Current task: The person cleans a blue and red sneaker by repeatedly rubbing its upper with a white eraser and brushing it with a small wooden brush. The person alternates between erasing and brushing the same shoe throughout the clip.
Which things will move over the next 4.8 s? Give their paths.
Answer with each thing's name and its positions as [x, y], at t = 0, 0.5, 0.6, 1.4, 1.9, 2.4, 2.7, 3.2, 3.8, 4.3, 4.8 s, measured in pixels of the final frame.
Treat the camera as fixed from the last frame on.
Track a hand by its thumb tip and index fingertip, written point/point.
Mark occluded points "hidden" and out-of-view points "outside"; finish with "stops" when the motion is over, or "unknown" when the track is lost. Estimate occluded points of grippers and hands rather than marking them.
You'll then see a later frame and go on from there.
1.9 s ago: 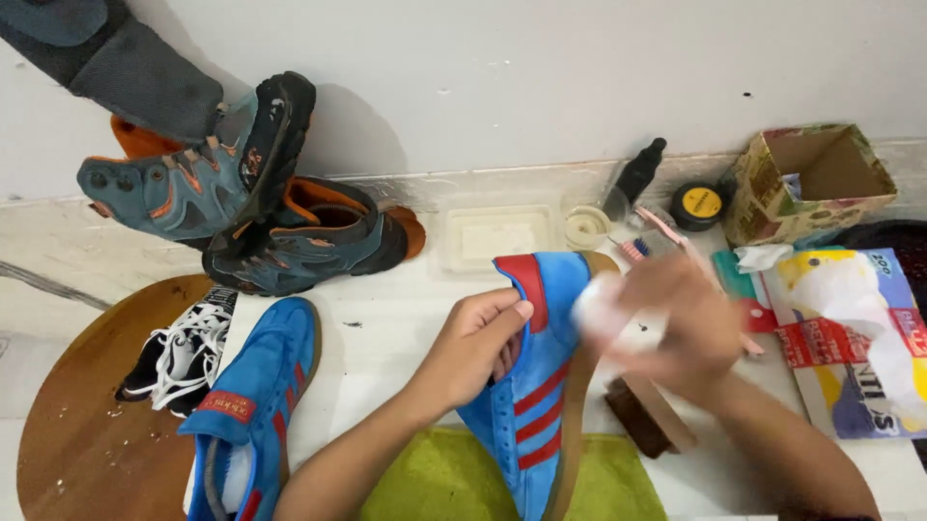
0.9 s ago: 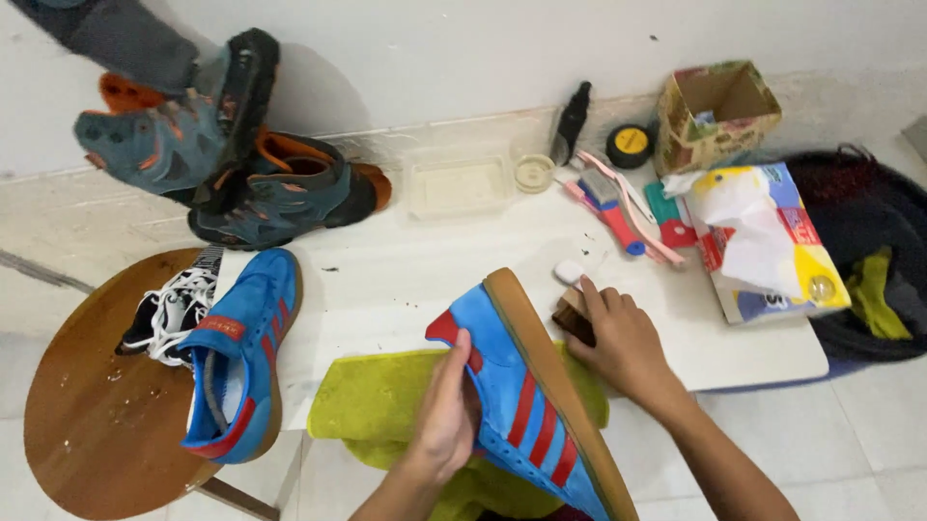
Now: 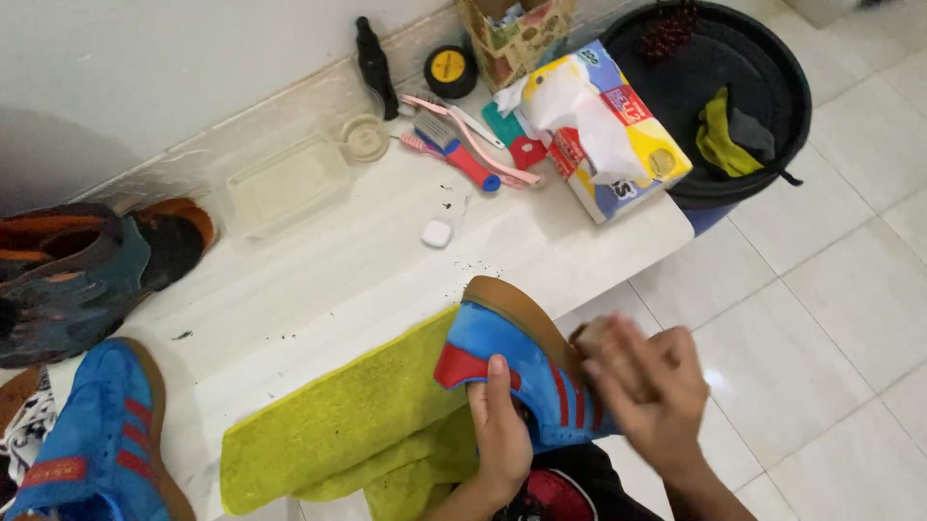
blue sneaker with red stripes: [529, 369] [546, 356] [547, 361] [571, 383] [472, 423] [316, 458] [352, 453] [369, 407] [369, 387] [374, 381] [381, 388]
small white eraser: [436, 233] [436, 233] [436, 233] [436, 233] [436, 233] [436, 233] [436, 233] [435, 233] [434, 234] [439, 334] [386, 331]
small wooden brush: [611, 355] [609, 380] [636, 376] [632, 360] [568, 309] [487, 262] [496, 263] stops
yellow-green towel: [369, 423] [369, 423] [369, 423] [369, 423] [369, 423] [369, 423] [388, 413] [353, 396] stops
left hand: [494, 366]/[506, 358] [537, 374]/[550, 353] [539, 378]/[541, 351] [547, 342]/[532, 381] [433, 393]/[452, 391] [225, 446]/[241, 408] [288, 423]/[322, 390] [323, 353]/[363, 332] [379, 415]/[351, 352] [395, 398]/[350, 348] [388, 387]/[371, 375]
right hand: [580, 396]/[602, 344] [590, 401]/[618, 360] [616, 378]/[640, 356] [606, 433]/[618, 416] [577, 326]/[582, 292] [461, 266]/[466, 262] [398, 331]/[378, 336] [410, 282]/[379, 267] [428, 250]/[408, 222] [413, 323]/[401, 291] [359, 352]/[348, 319]

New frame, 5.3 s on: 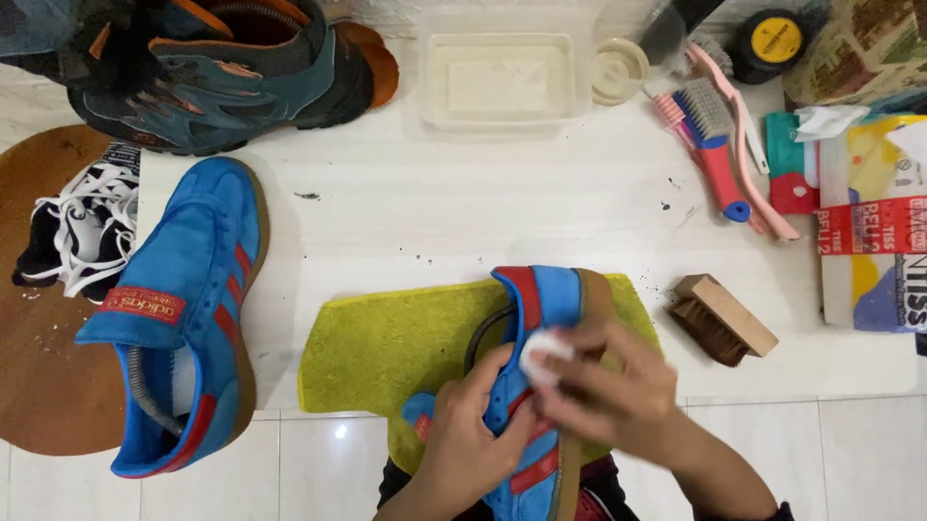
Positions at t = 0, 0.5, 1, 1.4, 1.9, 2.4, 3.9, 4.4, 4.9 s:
blue sneaker with red stripes: [536, 388] [532, 381] [535, 385] [534, 385] [532, 380] [532, 382] [546, 378] [552, 385] [557, 390]
small white eraser: [545, 356] [522, 372] [528, 375] [541, 336] [545, 320] [548, 334] [562, 386] [560, 406] [576, 368]
left hand: [537, 400]/[525, 350] [528, 399]/[517, 346] [531, 402]/[514, 346] [535, 395]/[517, 341] [542, 401]/[520, 336] [554, 422]/[508, 332] [556, 419]/[527, 344] [573, 429]/[534, 350] [581, 442]/[535, 357]
right hand: [538, 379]/[541, 351] [515, 390]/[517, 359] [521, 393]/[521, 356] [525, 383]/[533, 345] [533, 366]/[533, 333] [534, 381]/[529, 344] [547, 401]/[553, 374] [557, 399]/[567, 377] [562, 390]/[571, 369]

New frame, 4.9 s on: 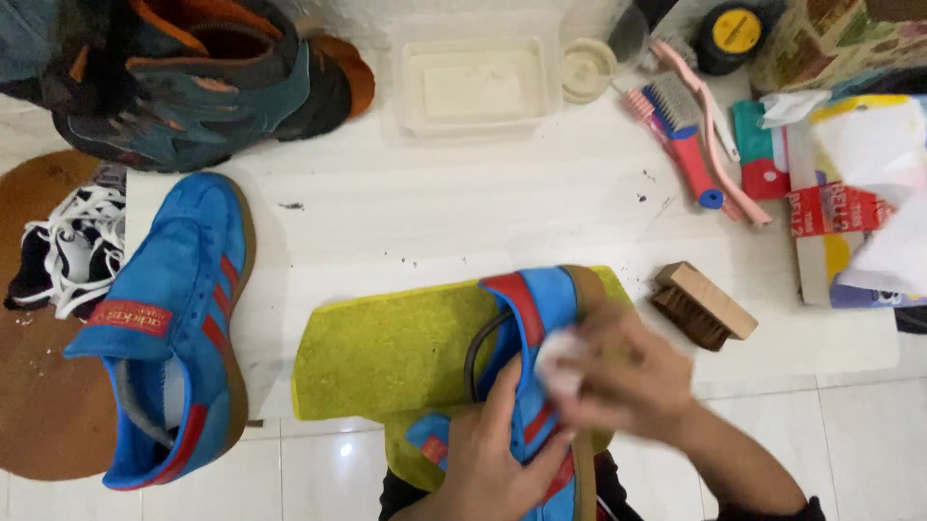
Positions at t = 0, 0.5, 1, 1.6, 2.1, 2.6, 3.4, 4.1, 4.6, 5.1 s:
small white eraser: [559, 360] [563, 355] [570, 347] [565, 362] [566, 357] [554, 392] [556, 416] [571, 416] [574, 368] [568, 356]
right hand: [543, 380]/[549, 359] [547, 411]/[553, 373] [551, 410]/[556, 377] [552, 405]/[558, 369] [554, 421]/[551, 385] [548, 424]/[546, 395] [557, 445]/[549, 407] [564, 416]/[577, 396] [562, 430]/[566, 384] [549, 414]/[555, 386]

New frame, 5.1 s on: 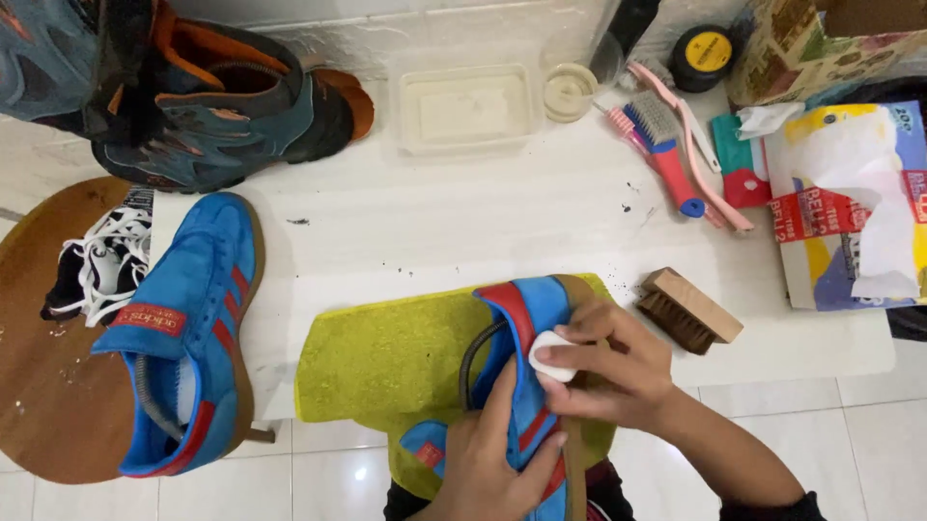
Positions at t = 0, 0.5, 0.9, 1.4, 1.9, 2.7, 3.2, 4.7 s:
blue sneaker with red stripes: [530, 391] [529, 390] [529, 389] [527, 388] [526, 393] [533, 405] [572, 428] [581, 432]
small white eraser: [552, 355] [545, 371] [538, 407] [546, 371] [549, 354] [619, 262] [631, 275] [631, 275]
small wooden brush: [688, 310] [688, 310] [688, 310] [688, 310] [688, 310] [688, 310] [704, 331] [770, 424]
left hand: [554, 436]/[513, 358] [548, 449]/[514, 358] [549, 439]/[511, 353] [555, 440]/[508, 357] [557, 437]/[508, 358] [552, 452]/[513, 359] [606, 485]/[580, 399] [611, 485]/[586, 411]
right hand: [533, 409]/[537, 382] [538, 430]/[531, 392] [531, 400]/[535, 377] [532, 407]/[535, 375] [539, 429]/[533, 384] [623, 268]/[634, 257] [660, 336]/[706, 307] [698, 421]/[756, 385]

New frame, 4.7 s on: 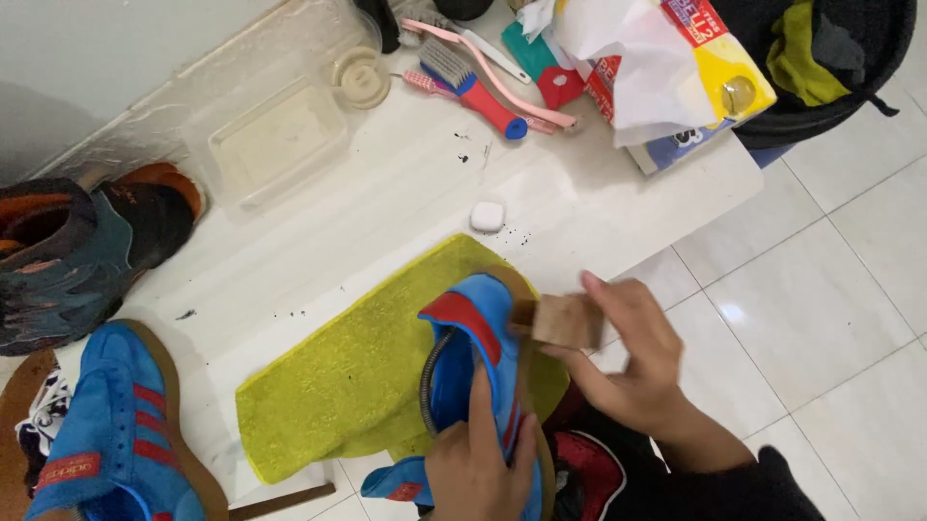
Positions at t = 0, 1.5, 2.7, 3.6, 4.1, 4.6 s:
blue sneaker with red stripes: [485, 384] [482, 384] [481, 393] [437, 389] stops
small wooden brush: [558, 321] [517, 382] [539, 379] [543, 227] [552, 224] [552, 224]
left hand: [533, 417]/[479, 364] [530, 424]/[475, 359] [520, 428]/[461, 363] [453, 423]/[402, 351] [459, 426]/[416, 354] [460, 428]/[415, 356]
right hand: [556, 332]/[577, 279] [573, 392]/[547, 411] [553, 371]/[549, 364] [547, 239]/[545, 215] [465, 493]/[430, 405] [462, 473]/[433, 394]

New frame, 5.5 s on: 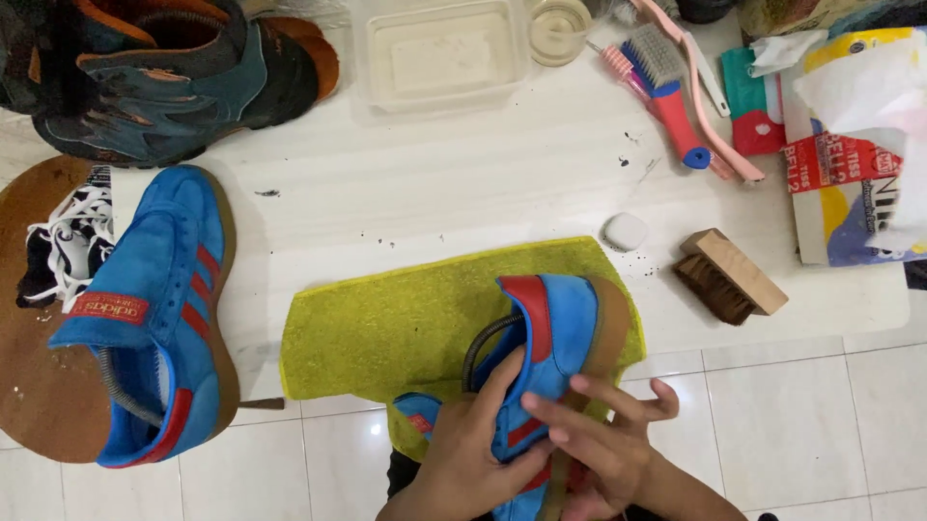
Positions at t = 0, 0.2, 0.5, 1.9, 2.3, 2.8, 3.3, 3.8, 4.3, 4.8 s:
right hand: [566, 520]/[554, 422] [619, 489]/[596, 399] [574, 469]/[584, 348] [585, 502]/[547, 391] [589, 505]/[557, 386] [600, 520]/[558, 404] [619, 511]/[573, 395] [616, 513]/[566, 395] [609, 498]/[563, 385] [612, 501]/[553, 388]

